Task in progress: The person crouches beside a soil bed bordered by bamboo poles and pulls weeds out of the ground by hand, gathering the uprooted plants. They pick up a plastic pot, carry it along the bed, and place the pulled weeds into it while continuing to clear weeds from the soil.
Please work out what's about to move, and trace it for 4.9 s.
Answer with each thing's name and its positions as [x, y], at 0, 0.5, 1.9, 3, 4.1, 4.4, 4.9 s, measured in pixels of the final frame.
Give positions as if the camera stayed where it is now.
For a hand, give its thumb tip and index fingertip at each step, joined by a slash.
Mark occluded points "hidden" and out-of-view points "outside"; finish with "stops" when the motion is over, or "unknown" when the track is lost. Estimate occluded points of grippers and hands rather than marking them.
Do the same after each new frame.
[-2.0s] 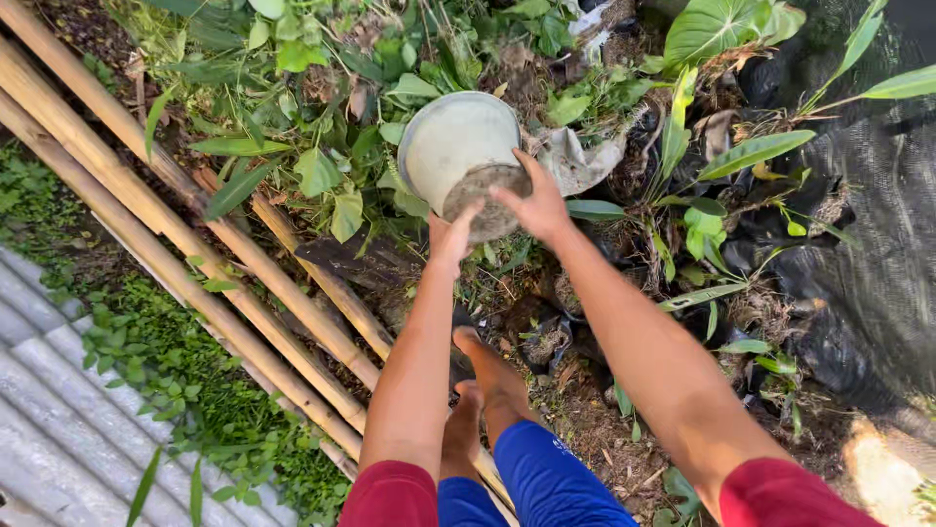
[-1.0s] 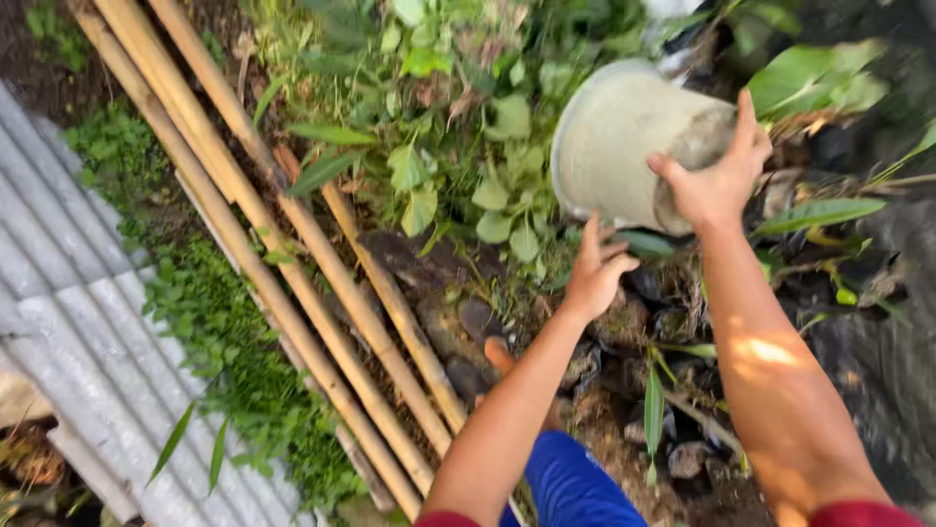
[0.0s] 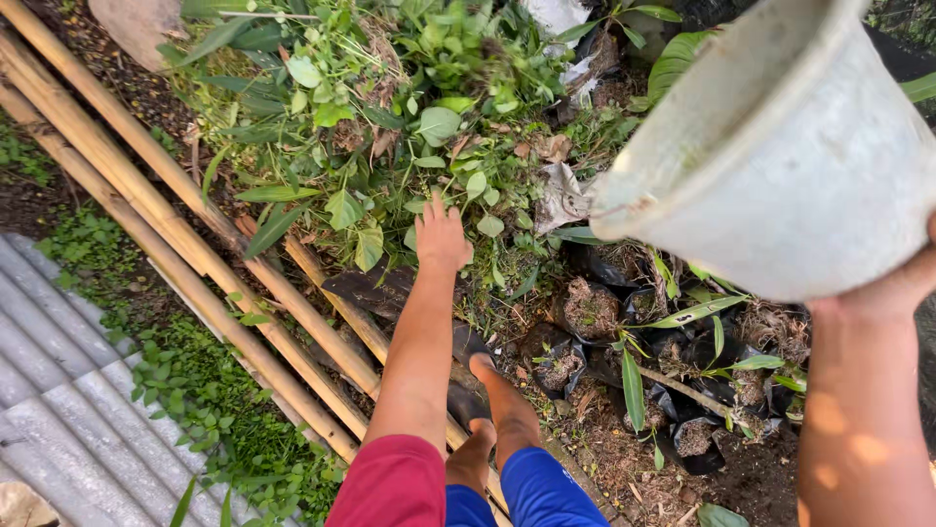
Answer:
pale plastic bucket: [775, 158] [610, 221] [301, 515] outside outside outside outside
thick yellow bamboo pole with a dark mark: [183, 281] [183, 281] [183, 281] [183, 281] [402, 496] [408, 489] [401, 504]
left hand: [466, 240]/[450, 202] [489, 396]/[477, 383] outside outside outside outside outside
right hand: [925, 211]/[857, 134] [747, 211]/[672, 180] [299, 486]/[279, 496] outside outside/[437, 511] outside/[443, 512] outside

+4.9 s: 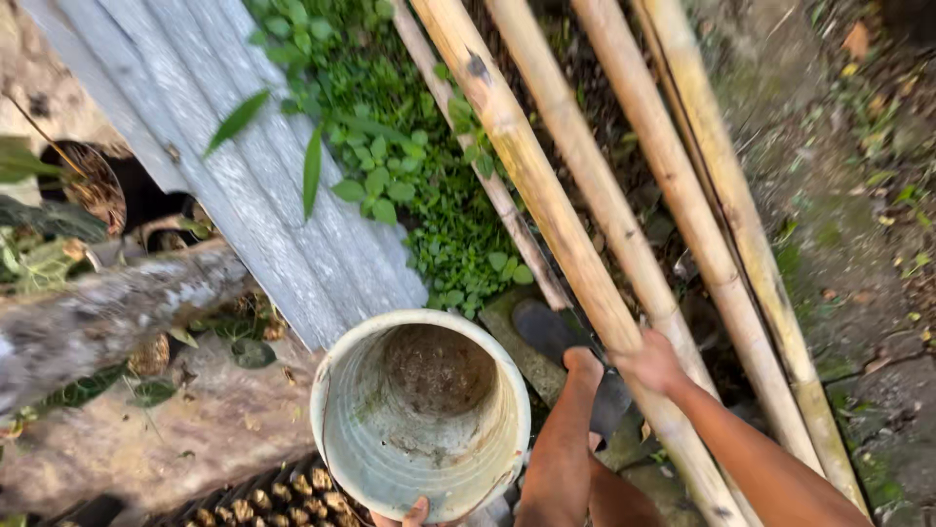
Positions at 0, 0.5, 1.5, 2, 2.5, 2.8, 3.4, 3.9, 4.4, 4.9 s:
pale plastic bucket: [421, 414] [439, 396] [438, 220] [438, 220] [438, 220] [438, 220] [438, 220] [438, 220] [438, 220] [432, 200]
thick yellow bamboo pole with a dark mark: [563, 234] [744, 182] [627, 187] [621, 180] [692, 121] [694, 147] [714, 166] stops
thin pale bamboo pole: [480, 161] [480, 161] [480, 161] [480, 161] [480, 161] [480, 161] [480, 161] [503, 213] [656, 243] [720, 182]
left hand: [432, 492]/[386, 464] [435, 484]/[389, 451] [578, 164]/[565, 162] [610, 110]/[597, 108] [695, 73]/[627, 41] [692, 153]/[667, 92] [485, 249]/[482, 246] [455, 262]/[447, 256] [462, 241]/[444, 236] [450, 212]/[392, 223]
right hand: [602, 358]/[613, 335] [780, 299]/[816, 275] [699, 321]/[688, 321] [685, 342]/[703, 294] [735, 300]/[757, 258] [741, 301]/[775, 267] [590, 305]/[588, 280] [530, 260]/[542, 229] [668, 241]/[701, 181] [748, 216]/[792, 164]

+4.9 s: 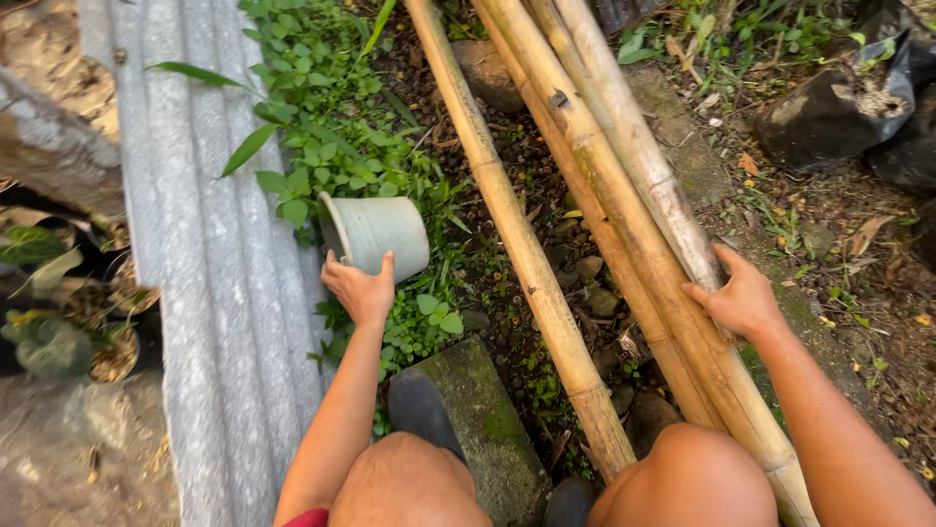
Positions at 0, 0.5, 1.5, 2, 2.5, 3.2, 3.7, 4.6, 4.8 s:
pale plastic bucket: [374, 239] [371, 204] [432, 84] [389, 102] hidden hidden hidden hidden hidden
thin pale bamboo pole: [643, 154] [505, 143] [505, 143] [505, 143] [505, 143] hidden hidden hidden hidden
handful of green weeds: hidden hidden hidden hidden hidden [453, 331] [453, 331] [395, 362] [393, 366]
left hand: [390, 255]/[326, 253] [416, 237]/[410, 216] [115, 178]/[99, 177] outside unknown
right hand: [686, 289]/[717, 245] [584, 207]/[598, 180] [479, 64]/[475, 75] [414, 104]/[416, 106] [456, 173]/[453, 181] [454, 243]/[454, 227] [475, 303]/[477, 295] [413, 381]/[401, 371] [409, 376]/[412, 368]

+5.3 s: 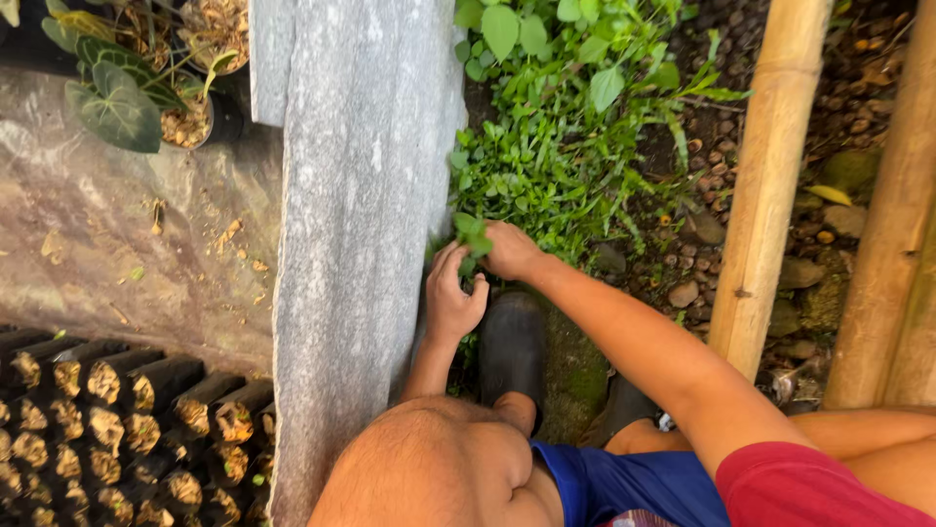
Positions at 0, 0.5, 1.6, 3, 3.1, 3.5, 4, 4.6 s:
handful of green weeds: [471, 237] [593, 121] [464, 224] [534, 264] [526, 273] [572, 228] [566, 242] [516, 223]
left hand: [480, 272]/[472, 243] [493, 286]/[489, 266] [468, 285]/[456, 270] [471, 312]/[482, 303] [476, 297]/[486, 285] [536, 184]/[548, 155] [527, 209]/[518, 191] [509, 199]/[511, 181]
right hand: [482, 261]/[472, 228] [572, 147]/[565, 145] [494, 227]/[474, 213] [566, 276]/[525, 247] [554, 271]/[518, 254] [585, 222]/[584, 219] [582, 231]/[582, 222] [518, 233]/[507, 201]

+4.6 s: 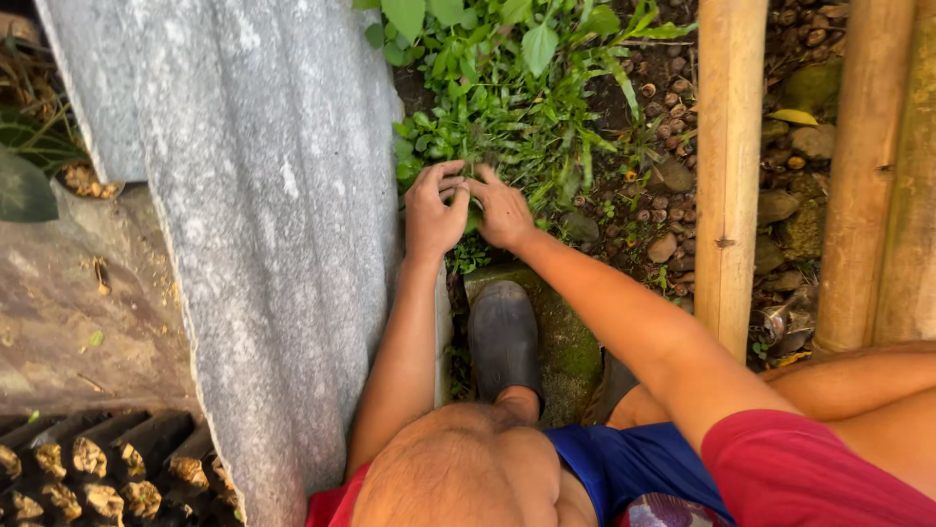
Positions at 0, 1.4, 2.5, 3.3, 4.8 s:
handful of green weeds: [475, 205] [535, 132] [415, 129] [553, 69] [576, 125]
left hand: [462, 183]/[460, 163] [457, 179]/[437, 168] [425, 213]/[426, 214] [428, 188]/[424, 181] [512, 251]/[514, 280]
right hand: [481, 214]/[463, 183] [543, 160]/[527, 133] [437, 150]/[422, 127] [527, 108]/[523, 100] [599, 124]/[634, 131]

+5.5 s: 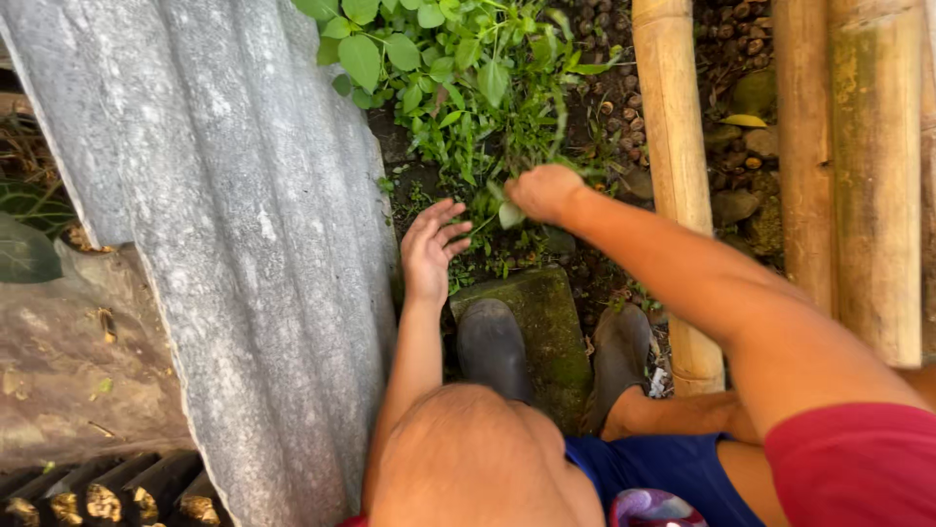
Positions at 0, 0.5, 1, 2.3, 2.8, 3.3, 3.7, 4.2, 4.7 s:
handful of green weeds: [515, 198] [468, 190] [485, 202] [462, 151] [478, 143] [473, 150] [477, 159] [474, 169] [513, 95]
left hand: [430, 223]/[446, 205] [416, 160]/[393, 145] [387, 47]/[390, 50] [450, 171]/[408, 131] [452, 201]/[413, 138] [437, 156]/[423, 126] [474, 186]/[452, 163] [434, 168]/[431, 163] [464, 162]/[463, 156]
right hand: [522, 190]/[526, 186] [474, 190]/[473, 183] [501, 189]/[507, 187] [470, 134]/[462, 121] [489, 131]/[497, 127] [444, 120]/[432, 104] [495, 147]/[487, 135] [478, 147]/[477, 137] [527, 119]/[537, 120]

